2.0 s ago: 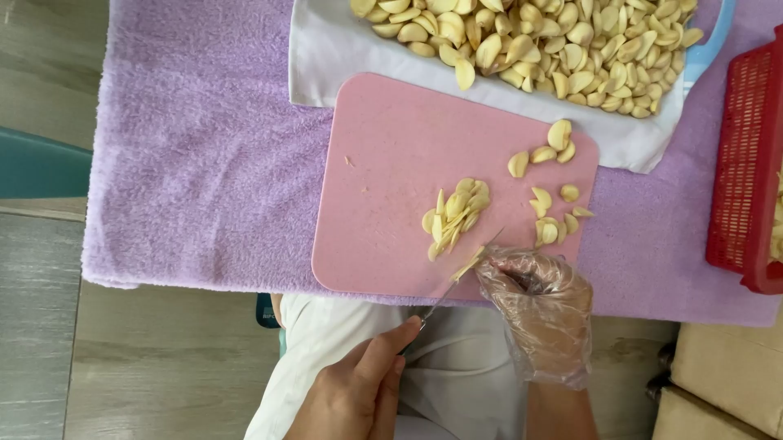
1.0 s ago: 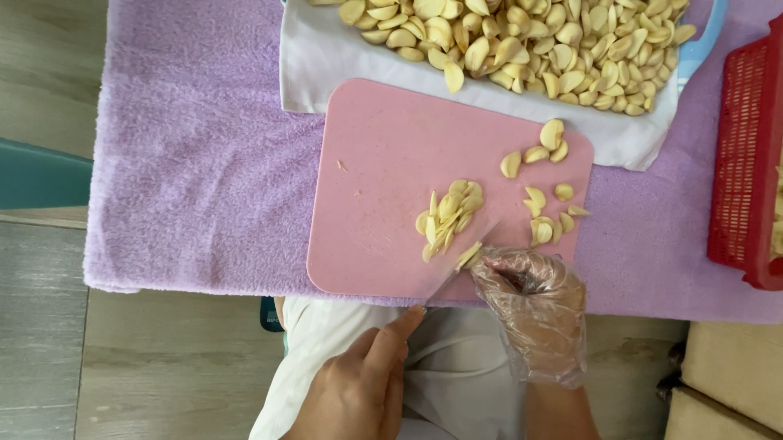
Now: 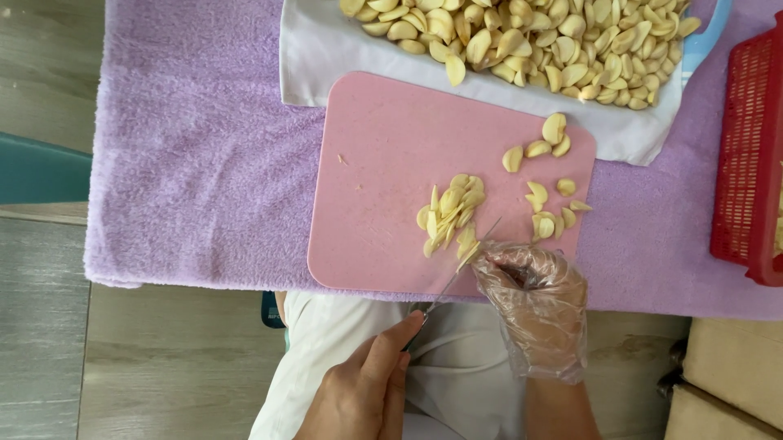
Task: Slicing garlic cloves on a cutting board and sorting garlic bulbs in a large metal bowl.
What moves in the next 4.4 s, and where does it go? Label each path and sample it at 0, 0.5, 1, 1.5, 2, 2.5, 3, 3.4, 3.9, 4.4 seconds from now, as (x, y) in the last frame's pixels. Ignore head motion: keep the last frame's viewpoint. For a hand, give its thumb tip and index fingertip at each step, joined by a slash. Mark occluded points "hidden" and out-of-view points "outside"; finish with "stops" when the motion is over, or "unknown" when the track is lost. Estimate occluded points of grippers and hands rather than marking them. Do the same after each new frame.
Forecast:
small knife with dark handle: (440, 293) (440, 295) (448, 283) (437, 292) (441, 281) (443, 292) (446, 289) (458, 273) (445, 276) (435, 261)
left hand: (400, 362)/(418, 320) (399, 365)/(418, 321) (411, 355)/(423, 305) (397, 353)/(414, 313) (403, 350)/(419, 304) (405, 362)/(421, 316) (408, 361)/(423, 312) (422, 338)/(434, 289) (391, 342)/(416, 299) (390, 324)/(408, 280)
right hand: (478, 268)/(484, 246) (478, 263)/(485, 246) (479, 264)/(481, 253) (476, 266)/(483, 247) (474, 265)/(482, 244) (477, 263)/(481, 242) (474, 262)/(481, 249) (479, 261)/(478, 251) (480, 263)/(489, 254) (572, 263)/(568, 247)

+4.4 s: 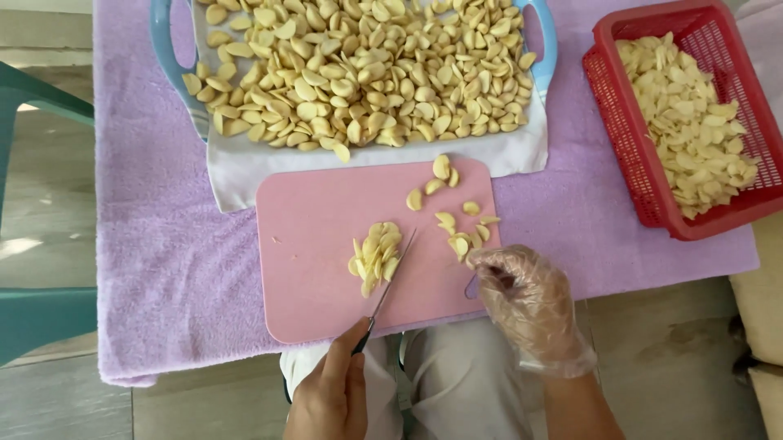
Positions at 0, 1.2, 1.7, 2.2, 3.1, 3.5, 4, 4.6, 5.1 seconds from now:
small knife with dark handle: (382, 299) (373, 312) (370, 312) (381, 323) (385, 323) stops
peeled garlic clove: (462, 247) (462, 247) (414, 283) (413, 286) (409, 280) stops
left hand: (354, 364)/(362, 322) (348, 375)/(355, 334) (345, 377)/(353, 335) (355, 386)/(362, 347) (357, 392)/(366, 352) (358, 392)/(362, 352) (358, 393)/(362, 353) (363, 399)/(370, 348) (358, 396)/(370, 345)
right hand: (483, 271)/(474, 259) (437, 277)/(424, 260) (414, 290)/(414, 276) (436, 297)/(440, 268) (414, 289)/(413, 273) stops

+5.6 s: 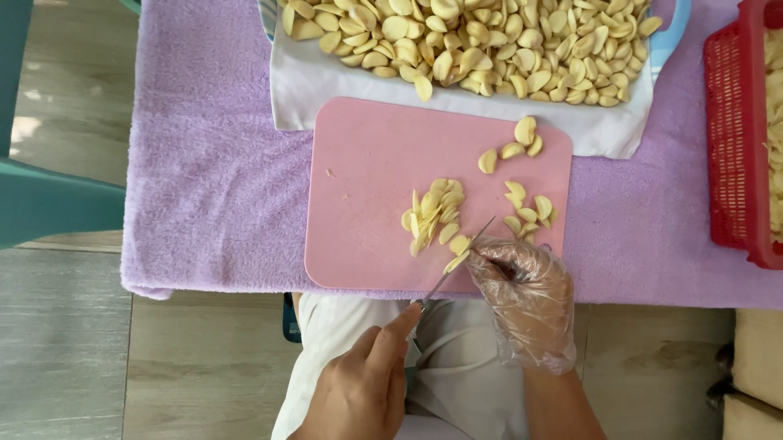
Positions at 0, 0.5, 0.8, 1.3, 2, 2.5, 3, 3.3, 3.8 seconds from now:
small knife with dark handle: (436, 287) (434, 290) (433, 290) (435, 286) (430, 282) (435, 289) (439, 279) (453, 260) (430, 286)
left hand: (394, 356)/(410, 312) (389, 362)/(409, 315) (387, 363)/(407, 316) (387, 357)/(410, 312) (395, 343)/(406, 302) (392, 357)/(410, 312) (398, 345)/(418, 298) (409, 330)/(435, 276) (397, 342)/(409, 304)
right hand: (472, 260)/(474, 241) (475, 258)/(473, 245) (474, 258)/(473, 242) (474, 256)/(472, 243) (473, 258)/(476, 238) (475, 258)/(472, 245) (473, 259)/(471, 247) (476, 254)/(473, 259) (472, 257)/(473, 242)

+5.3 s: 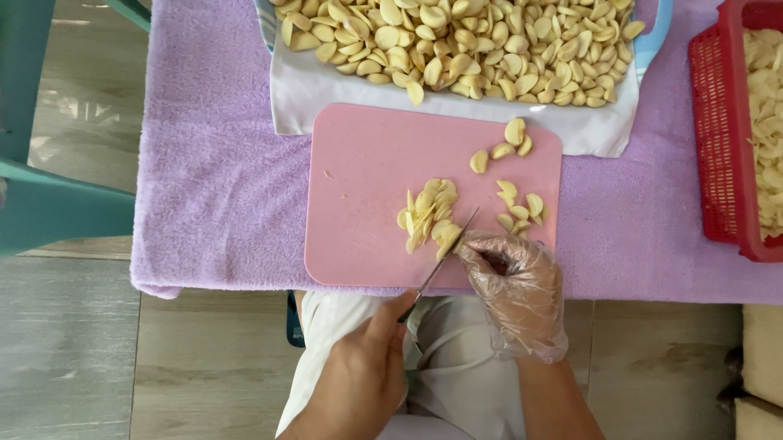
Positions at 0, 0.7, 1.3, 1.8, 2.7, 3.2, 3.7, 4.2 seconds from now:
small knife with dark handle: (428, 280) (433, 284) (437, 279) (440, 266) (425, 246) (419, 246) (418, 250) (418, 260)
peeled garlic clove: (458, 244) (462, 244) (464, 245) (461, 241) (462, 240) (518, 222) hidden hidden
peeled garlic clove: (478, 161) (478, 161) (478, 161) (478, 161) (478, 161) (478, 161) (481, 195) (458, 237)
left hand: (398, 333)/(409, 294) (399, 351)/(412, 304) (398, 344)/(414, 299) (396, 338)/(418, 286) (386, 311)/(399, 274) (382, 309)/(393, 272) (383, 314)/(393, 277) (382, 325)/(394, 285)
right hand: (468, 249)/(462, 242) (468, 250)/(464, 246) (470, 253)/(467, 244) (469, 247)/(466, 244) (518, 238)/(525, 218) (530, 189)/(520, 209) (485, 205)/(475, 179) (470, 238)/(455, 228)

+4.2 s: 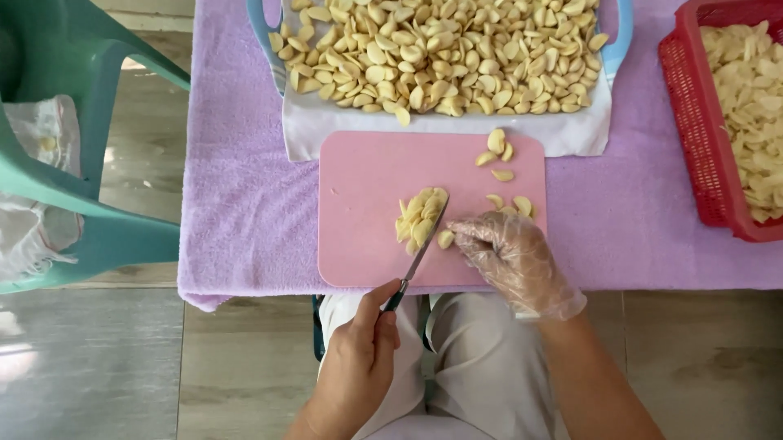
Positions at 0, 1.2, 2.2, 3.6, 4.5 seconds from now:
small knife with dark handle: (415, 263) (430, 261) (423, 279) (420, 283) (419, 268)
left hand: (386, 322)/(395, 286) (402, 317)/(410, 281) (384, 337)/(409, 298) (377, 345)/(404, 304) (385, 324)/(400, 284)
right hand: (458, 239)/(443, 230) (453, 244)/(458, 238) stops

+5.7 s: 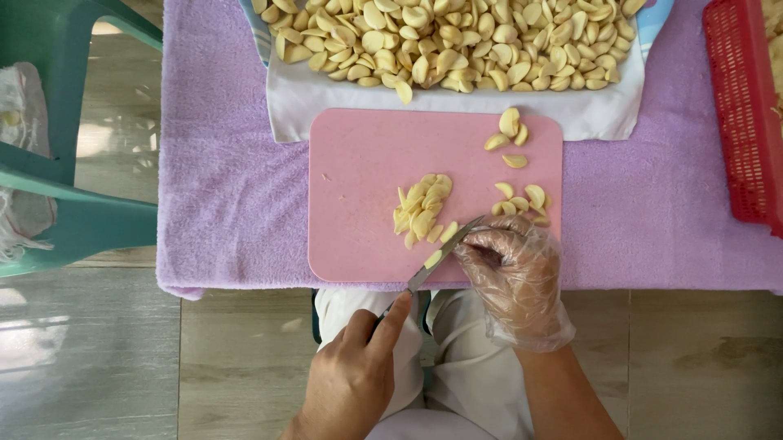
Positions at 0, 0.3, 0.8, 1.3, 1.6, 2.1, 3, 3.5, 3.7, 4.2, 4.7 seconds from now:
small knife with dark handle: (420, 276) (425, 268) (424, 259) (428, 272) (424, 276) (435, 252) (424, 276) stops
left hand: (373, 342)/(402, 299) (372, 331)/(406, 290) (387, 316)/(403, 278) (383, 337)/(411, 294) (380, 338)/(409, 298) (390, 316)/(420, 269) (379, 341)/(407, 300) (378, 344)/(407, 300) (377, 351)/(410, 300) (373, 342)/(407, 298) (374, 342)/(405, 299)

